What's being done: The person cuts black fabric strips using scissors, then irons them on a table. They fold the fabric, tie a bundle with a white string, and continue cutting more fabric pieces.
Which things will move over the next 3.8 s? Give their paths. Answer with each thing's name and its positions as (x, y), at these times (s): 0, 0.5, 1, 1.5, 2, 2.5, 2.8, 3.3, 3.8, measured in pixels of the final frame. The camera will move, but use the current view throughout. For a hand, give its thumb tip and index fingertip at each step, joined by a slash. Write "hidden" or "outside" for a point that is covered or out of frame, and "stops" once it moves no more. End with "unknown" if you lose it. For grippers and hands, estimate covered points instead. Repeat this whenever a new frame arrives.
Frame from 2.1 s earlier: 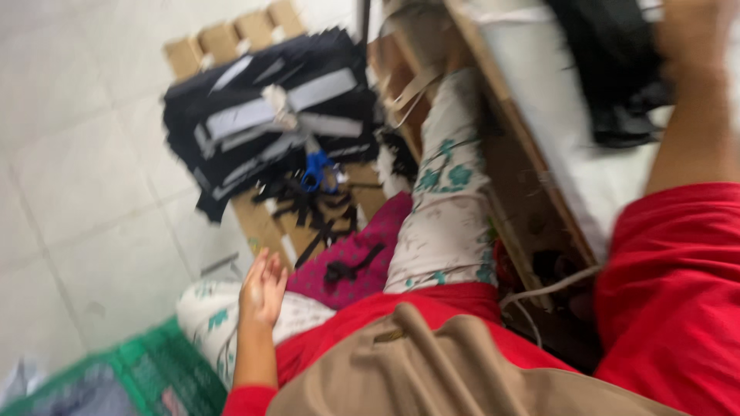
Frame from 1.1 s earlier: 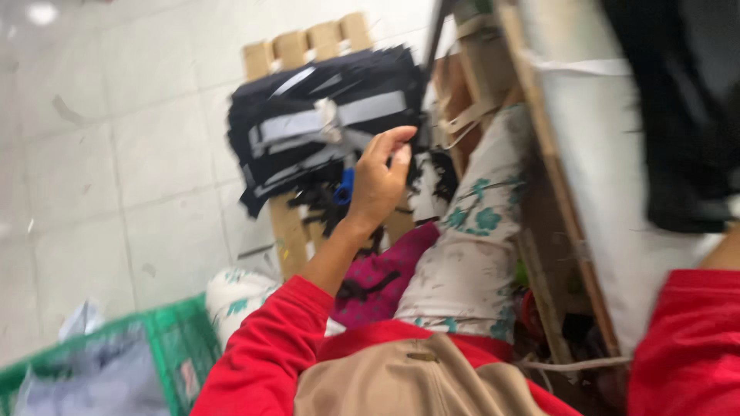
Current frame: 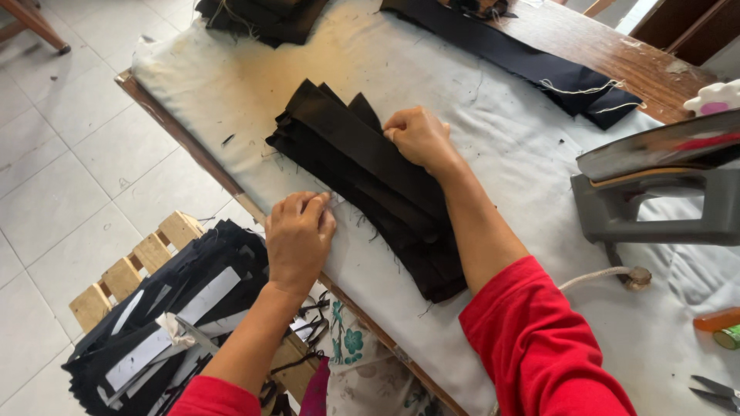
stack of black fabric strips: (368, 185) (368, 185) (368, 185) (368, 185) (352, 201) (358, 194) stops
white fabric string: (334, 201) (317, 198) (348, 141) (283, 169) (291, 165) (283, 167) (279, 164) (310, 175) (326, 133)
left hand: (326, 217)/(324, 208) (290, 215)/(284, 225) (344, 151)/(345, 143) (282, 181)/(281, 178) (287, 180)/(293, 184) (280, 184)/(286, 186) (280, 179)/(278, 183) (307, 190)/(306, 170) (320, 160)/(329, 148)
right hand: (389, 138)/(387, 137) (417, 123)/(416, 128) (372, 156)/(366, 148) (380, 143)/(378, 142) (373, 164)/(358, 159) (380, 156)/(366, 150) (413, 149)/(410, 149) (378, 172)/(397, 174) (385, 135)/(387, 145)

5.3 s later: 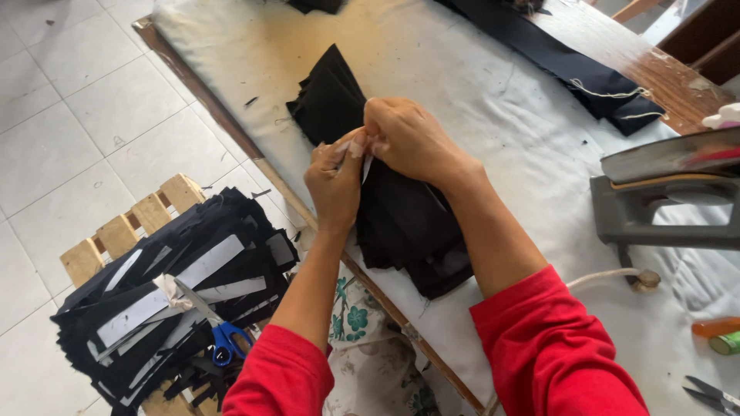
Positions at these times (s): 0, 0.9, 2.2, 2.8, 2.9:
white fabric string: (365, 159) (382, 138) (373, 139) (380, 149) (389, 150)
left hand: (364, 146)/(363, 137) (367, 145)/(363, 155) (378, 149)/(358, 132) (387, 165)/(366, 140) (392, 164)/(369, 140)
right hand: (375, 150)/(375, 141) (397, 137)/(399, 136) (372, 145)/(370, 136) (382, 147)/(383, 150) (384, 145)/(385, 151)

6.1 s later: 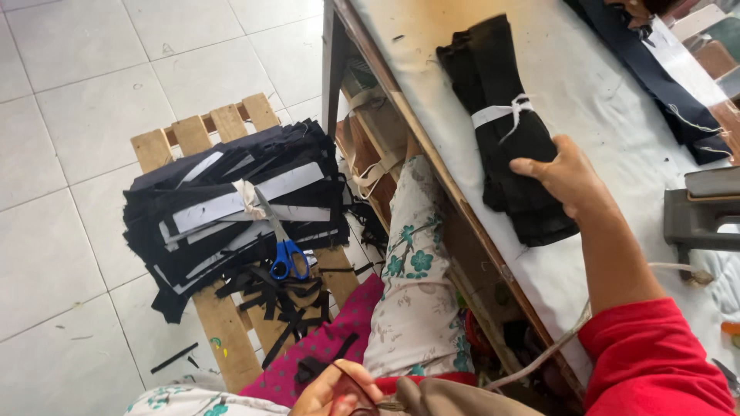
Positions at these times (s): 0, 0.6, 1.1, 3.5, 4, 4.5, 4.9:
stack of black fabric strips: (509, 127) outside outside hidden hidden hidden hidden
white fabric string: (504, 112) outside outside hidden hidden hidden hidden
right hand: (516, 167)/(541, 159) outside (431, 31)/(437, 10) unknown

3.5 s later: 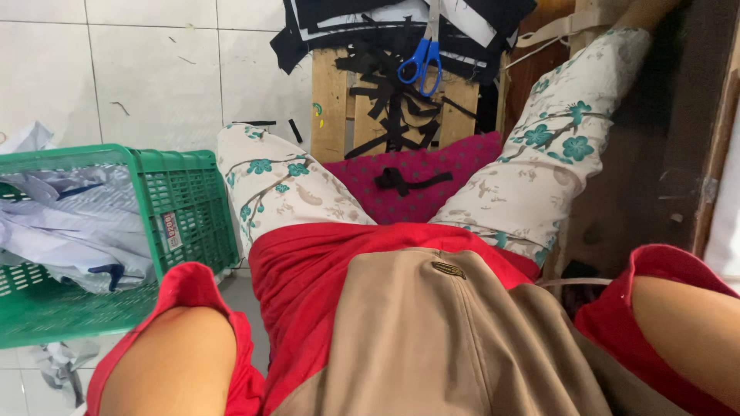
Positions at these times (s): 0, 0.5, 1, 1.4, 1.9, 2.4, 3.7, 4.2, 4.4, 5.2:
blue-handled scissors: (429, 46) (429, 46) (429, 46) (426, 26) (410, 114) (410, 114) (410, 114) (410, 114) (410, 114) hidden
bundle of black and white fabric pieces: (405, 12) (405, 12) (405, 12) (405, 12) (405, 12) outside (390, 36) (382, 35) outside (375, 121)
cream fabric tie strip: outside outside outside outside outside outside (393, 38) (380, 32) outside (385, 121)

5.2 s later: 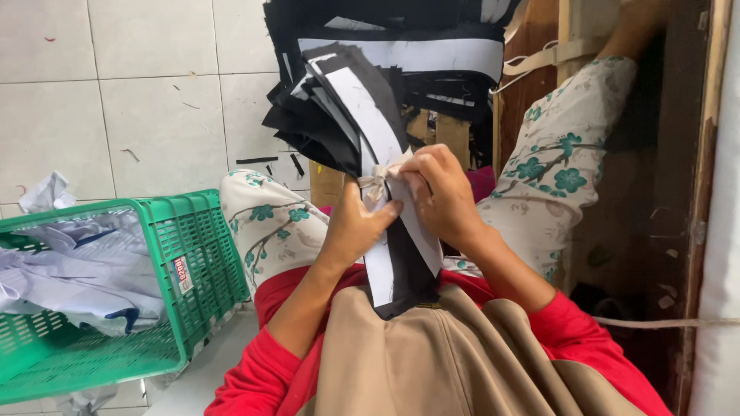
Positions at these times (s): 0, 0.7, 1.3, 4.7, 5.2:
cream fabric tie strip: (382, 177) (398, 193) (367, 186) outside outside
left hand: (400, 215)/(367, 180) (405, 218)/(384, 197) (408, 214)/(381, 189) unknown
right hand: (408, 175)/(402, 175) (412, 178)/(412, 180) (397, 180)/(392, 167) outside outside

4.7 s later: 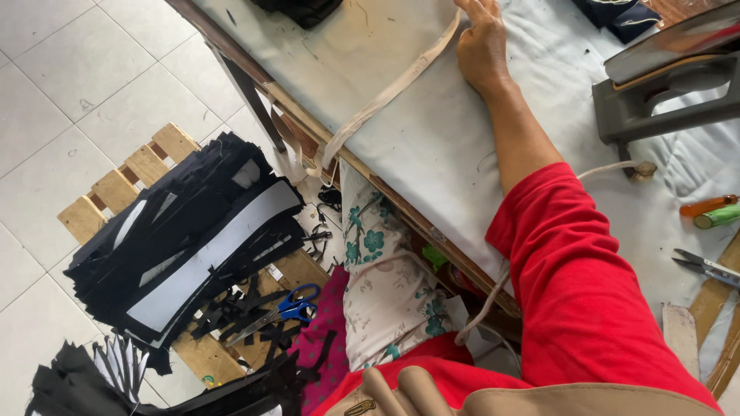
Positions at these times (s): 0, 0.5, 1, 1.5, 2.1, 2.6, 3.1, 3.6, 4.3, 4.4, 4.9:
bundle of black and white fabric pieces: hidden hidden (175, 375) (210, 396) (195, 266) (208, 268) stops
cream fabric tie strip: (387, 95) (379, 101) (337, 149) stops
black fabric piece with white lining: hidden hidden hidden hidden hidden (189, 272) (195, 302) (279, 385) outside outside outside
right hand: (479, 45)/(454, 3) (473, 30)/(471, 25) unknown

